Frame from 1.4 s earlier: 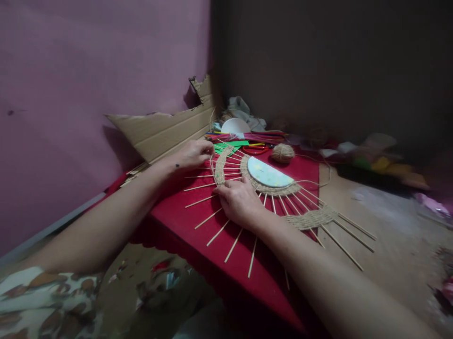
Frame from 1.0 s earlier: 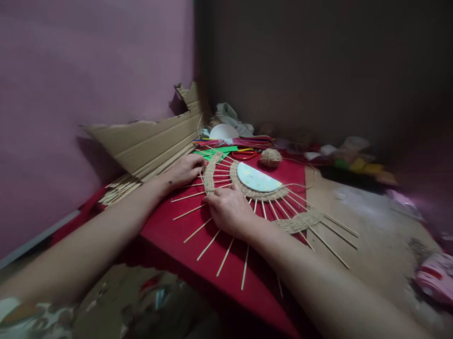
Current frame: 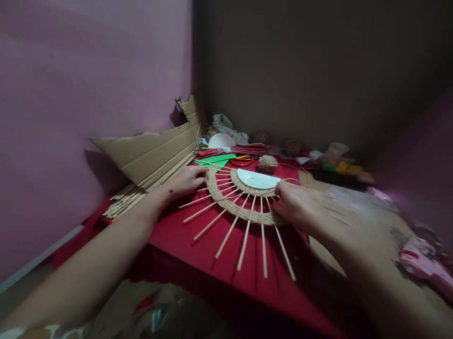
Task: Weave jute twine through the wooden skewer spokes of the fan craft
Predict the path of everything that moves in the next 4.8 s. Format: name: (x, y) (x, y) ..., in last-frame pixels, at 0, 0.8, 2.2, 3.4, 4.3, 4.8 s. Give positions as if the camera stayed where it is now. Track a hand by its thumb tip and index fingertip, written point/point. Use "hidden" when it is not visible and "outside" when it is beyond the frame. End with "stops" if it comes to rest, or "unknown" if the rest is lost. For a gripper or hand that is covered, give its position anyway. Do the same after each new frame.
fan craft of wooden skewers and woven jute: (256, 196) (263, 201) (264, 202) (259, 200) (267, 199) (267, 199)
jute twine strand: (224, 198) (232, 203) (232, 202) (245, 198) (252, 217) (214, 247)
left hand: (207, 181)/(208, 184) (222, 193)/(220, 198) (226, 195)/(228, 194) (226, 195)/(226, 195) (251, 222)/(258, 222) (148, 303)/(138, 315)
right hand: (278, 203)/(277, 198) (245, 214)/(241, 219) (239, 211)/(241, 215) (260, 192)/(265, 192) (255, 222)/(254, 221) (253, 228)/(250, 224)

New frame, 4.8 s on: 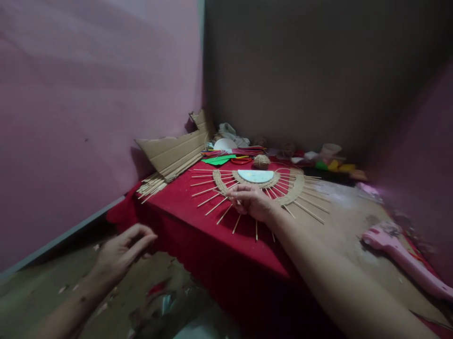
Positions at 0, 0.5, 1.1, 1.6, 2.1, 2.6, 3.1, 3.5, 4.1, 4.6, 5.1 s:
jute twine strand: (205, 209) (207, 204) (223, 188) (241, 187) (240, 192) (239, 168) (237, 172) (225, 175) (219, 184) (217, 195) (216, 194)
right hand: (231, 196)/(232, 196) (220, 212)/(224, 214) (220, 217)/(221, 217) (259, 189)/(254, 193) (250, 191)/(244, 187) (244, 171)/(242, 175) (245, 176)/(240, 177) (240, 188)/(231, 186) (236, 190)/(230, 191) stops

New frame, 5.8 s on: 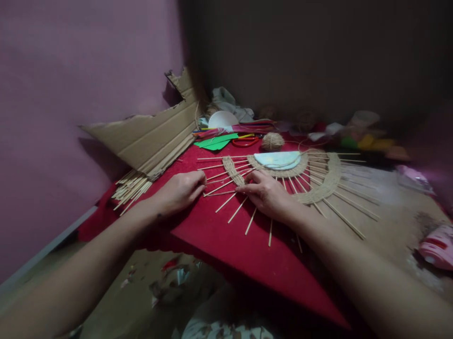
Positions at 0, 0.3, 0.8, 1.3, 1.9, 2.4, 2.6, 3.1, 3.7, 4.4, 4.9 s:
jute twine strand: (219, 193) (218, 193) (225, 164) (233, 156) (224, 157) (219, 162) (218, 161) (213, 171) (220, 159) (228, 145) (218, 154)
left hand: (206, 187)/(202, 191) (207, 180)/(206, 184) (215, 158)/(215, 161) (217, 158)/(219, 160) (216, 157)/(219, 159) (210, 160)/(212, 164) (209, 159)/(213, 159) (197, 169)/(199, 172) (213, 153)/(215, 154) (224, 148)/(227, 152) (219, 153)/(218, 154)
right hand: (245, 190)/(235, 192) (242, 191)/(233, 191) (245, 195)/(235, 193) (247, 175)/(238, 177) (232, 158)/(229, 159) (227, 166)/(225, 169) (225, 168)/(224, 169) (225, 165)/(227, 168) (224, 163)/(227, 169) (229, 158)/(225, 154) (225, 159)/(221, 155)

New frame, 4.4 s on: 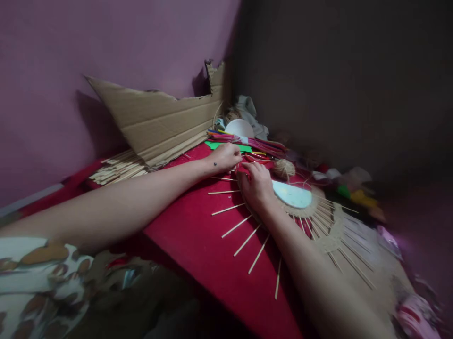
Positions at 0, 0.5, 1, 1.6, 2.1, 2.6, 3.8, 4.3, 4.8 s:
jute twine strand: (243, 158) (233, 164) (233, 157) (232, 161) (254, 161) (250, 160) hidden (289, 179) (246, 185)
left hand: (239, 160)/(240, 165) (233, 163)/(232, 165) (227, 157)/(225, 157) (225, 154)/(223, 155) (250, 165)/(251, 161) (242, 174)/(239, 177) (241, 174)/(236, 174) (239, 174)/(236, 173) (238, 177)/(237, 176)
right hand: (243, 173)/(239, 167) (239, 172)/(235, 166) (246, 163)/(238, 164) (243, 168)/(238, 169) unknown

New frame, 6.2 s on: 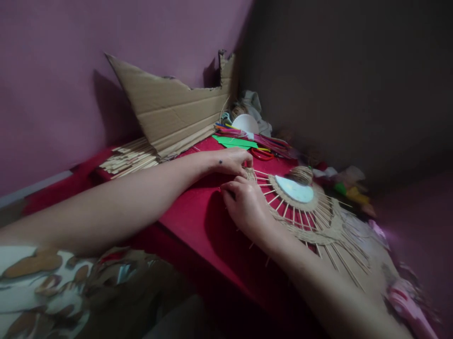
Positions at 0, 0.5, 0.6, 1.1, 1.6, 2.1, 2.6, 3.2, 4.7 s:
jute twine strand: (230, 184) (221, 187) (220, 187) (229, 185) (227, 184) (226, 185) (230, 186) (264, 208) (244, 217)
right hand: (227, 189)/(218, 193) (207, 214)/(206, 215) (207, 217)/(206, 218) (238, 200)/(223, 196) (228, 188)/(223, 188) (229, 189)/(226, 191) (234, 191)/(221, 191) (274, 212)/(268, 211) (246, 232)/(240, 236)

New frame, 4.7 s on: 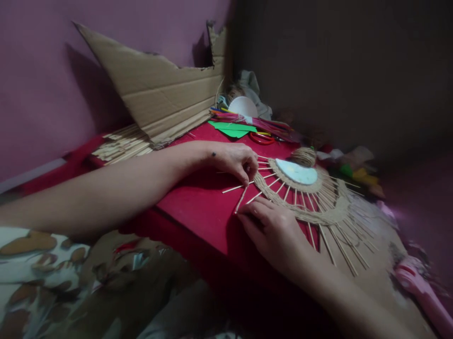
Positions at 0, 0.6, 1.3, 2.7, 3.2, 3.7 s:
fan craft of wooden skewers and woven jute: hidden (291, 192) (293, 191) (295, 191) (308, 192) (300, 193)
jute twine strand: (241, 200) (238, 202) (240, 210) (287, 215) (296, 218) (350, 218)
right hand: (243, 214)/(238, 219) (243, 234)/(242, 236) (246, 230)/(237, 226) (299, 220)/(290, 224) (310, 226)/(302, 230) (361, 219)/(359, 222)

